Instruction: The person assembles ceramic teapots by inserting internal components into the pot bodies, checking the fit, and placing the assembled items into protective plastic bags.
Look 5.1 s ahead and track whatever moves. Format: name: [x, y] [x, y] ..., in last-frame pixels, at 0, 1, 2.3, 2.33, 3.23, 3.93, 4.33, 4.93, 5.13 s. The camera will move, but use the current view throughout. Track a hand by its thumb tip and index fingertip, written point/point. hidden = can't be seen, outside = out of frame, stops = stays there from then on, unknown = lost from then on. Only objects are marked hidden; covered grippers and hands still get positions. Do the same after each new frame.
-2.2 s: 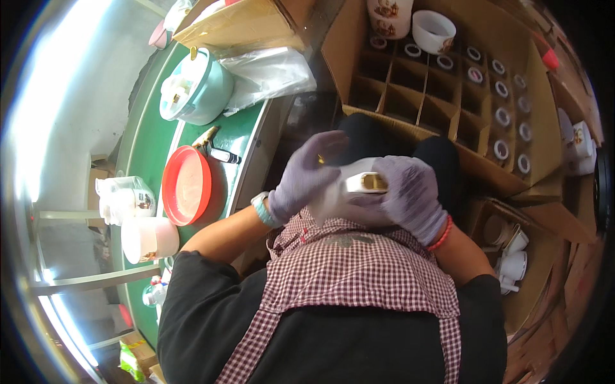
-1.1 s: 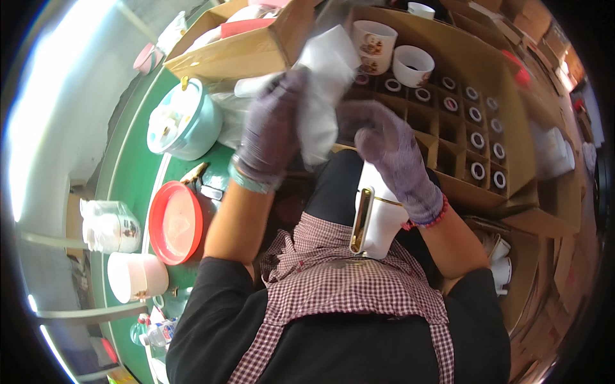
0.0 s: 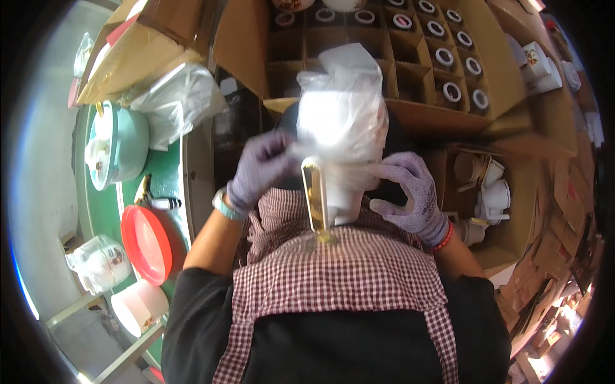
white jug with gold trim and printed picture: [341, 154] [198, 33] hidden hidden [76, 164] stops
clear plastic bag: [341, 120] [187, 39] hidden hidden [79, 173] stops
white jug upper body with handle and spout: hidden hidden [474, 245] [475, 244] [278, 109] [121, 246] [92, 224] [534, 177] [530, 178]
left hand: [305, 166]/[306, 155] [160, 94]/[152, 77] [161, 97]/[154, 67] [159, 92]/[154, 66] [261, 156]/[252, 115] [237, 211]/[236, 198] [287, 173]/[287, 147] [447, 107]/[449, 87] [455, 102]/[453, 76]
right hand: [365, 212]/[366, 187] [462, 105]/[452, 104] [450, 240]/[457, 240] [453, 238]/[459, 238] [386, 94]/[327, 108] [128, 251]/[107, 243] [127, 238]/[94, 180] [526, 211]/[529, 201] [529, 213]/[534, 205]

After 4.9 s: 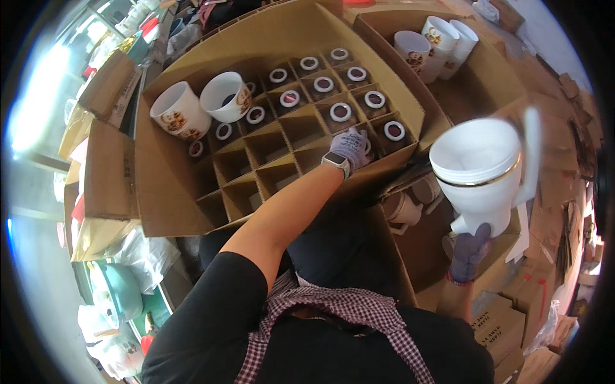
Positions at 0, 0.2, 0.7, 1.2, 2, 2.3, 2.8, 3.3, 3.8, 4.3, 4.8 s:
white jug upper body with handle and spout: [480, 178] [479, 181] [317, 229] [248, 313] [270, 285] [210, 308] [214, 318] [212, 320] [198, 324] [262, 299] [275, 304]
silvery glass vacuum liner: [364, 150] [366, 145] [223, 314] [237, 325] [233, 318] [237, 287] [219, 307] [217, 312] [228, 296] [239, 280] [260, 255]
left hand: [368, 156]/[362, 134] [370, 152]/[359, 125] [248, 313]/[178, 261] [253, 343]/[216, 311] [248, 337]/[217, 298] [196, 309]/[203, 270] [211, 294]/[211, 268] [199, 304]/[212, 272] [181, 311]/[202, 279] [235, 273]/[232, 250] [258, 241]/[254, 221]
right hand: [483, 219]/[486, 201] [486, 220]/[493, 201] [372, 229]/[358, 187] [284, 296]/[265, 246] [305, 263]/[294, 237] [238, 329]/[201, 260] [230, 356]/[175, 307] [229, 353]/[178, 304] [236, 321]/[214, 254] [290, 297]/[296, 253] [238, 116]/[242, 100]

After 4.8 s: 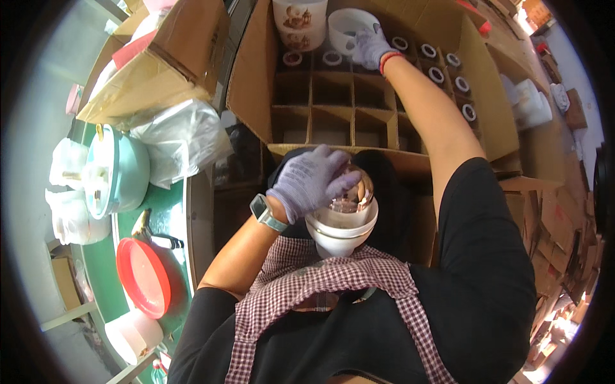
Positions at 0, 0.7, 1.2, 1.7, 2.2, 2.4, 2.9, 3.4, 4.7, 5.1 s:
white jug upper body with handle and spout: [341, 233] [341, 233] [341, 233] [341, 233] [341, 233] [341, 233] [341, 233] [341, 233] [313, 263] [317, 235]
silvery glass vacuum liner: [347, 192] hidden hidden hidden hidden hidden hidden hidden hidden [310, 235]
white cup-shaped jug base with printed picture: [352, 31] [342, 190] [344, 205] [330, 213] [347, 204] [338, 202] [338, 204] [343, 203] [321, 290] [340, 264]
left hand: [350, 176]/[347, 155] [321, 149]/[322, 130] [331, 171]/[336, 160] [307, 155]/[327, 157] [321, 149]/[324, 140] [327, 155]/[334, 138] [325, 155]/[339, 140] [326, 161]/[341, 149] [295, 288]/[281, 264] [240, 312]/[225, 298]
right hand: [349, 53]/[356, 42] [350, 170]/[353, 140] [375, 186]/[362, 168] [334, 205]/[341, 174] [364, 163]/[348, 157] [343, 179]/[341, 162] [339, 192]/[343, 172] [366, 169]/[352, 167] [322, 250]/[305, 231] [334, 209]/[328, 206]

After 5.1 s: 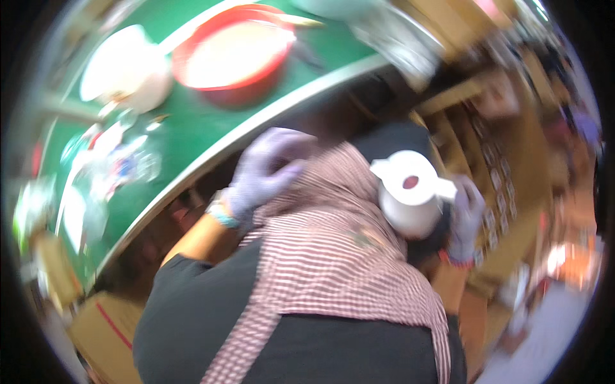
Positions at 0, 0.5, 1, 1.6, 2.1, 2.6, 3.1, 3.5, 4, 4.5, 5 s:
white jug upper body with handle and spout: [410, 187] [401, 188] [402, 189] [408, 191] [404, 189] [401, 186] [407, 191] [405, 188] [392, 177] [387, 174] [394, 175]
silvery glass vacuum liner: [410, 182] [405, 180] [408, 176] [411, 178] [413, 180] [412, 179] [426, 181] hidden hidden hidden hidden
white cup-shaped jug base with printed picture: [411, 219] [418, 218] [419, 211] [420, 208] [417, 215] [419, 216] [425, 217] [434, 221] [420, 219] [440, 221] [438, 211]
white lid with gold lever: hidden hidden hidden hidden hidden outside [433, 154] [438, 174] [414, 159] [400, 156] [412, 156]
left hand: [304, 165]/[310, 140] [376, 202]/[403, 174] [383, 210]/[412, 186] [391, 203]/[408, 188] [401, 42]/[403, 25] outside [435, 122]/[435, 118] [434, 183]/[459, 168] [428, 165]/[429, 159] [418, 158]/[418, 151] [379, 124]/[372, 139]
right hand: [453, 186]/[445, 182] [442, 197]/[441, 189] [440, 191]/[440, 184] [450, 189]/[445, 187] [456, 184]/[446, 185] [448, 187]/[445, 183] [458, 189]/[452, 184] [454, 183]/[450, 183] [423, 194]/[438, 180] [412, 191]/[428, 179] [418, 202]/[431, 197]

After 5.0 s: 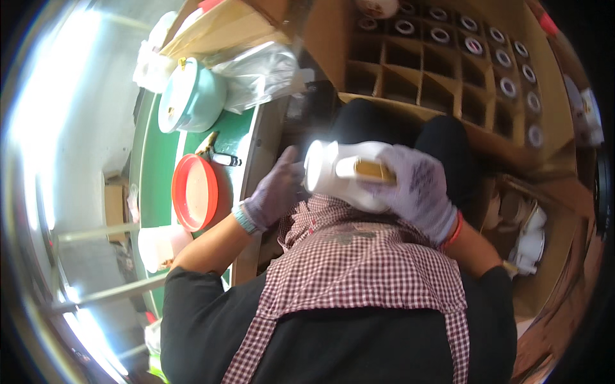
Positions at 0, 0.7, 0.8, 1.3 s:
white jug upper body with handle and spout: [354, 173] [372, 169] [376, 170] [380, 170]
white cup-shaped jug base with printed picture: [399, 173] [405, 108] [405, 116] [400, 120]
white lid with gold lever: [316, 166] [360, 196] [365, 200] [367, 204]
left hand: [297, 157]/[317, 163] [266, 94]/[254, 76] [257, 92]/[250, 82] [242, 69]/[243, 69]
right hand: [361, 189]/[382, 166] [387, 195]/[390, 160] [391, 202]/[392, 170] [393, 203]/[384, 181]

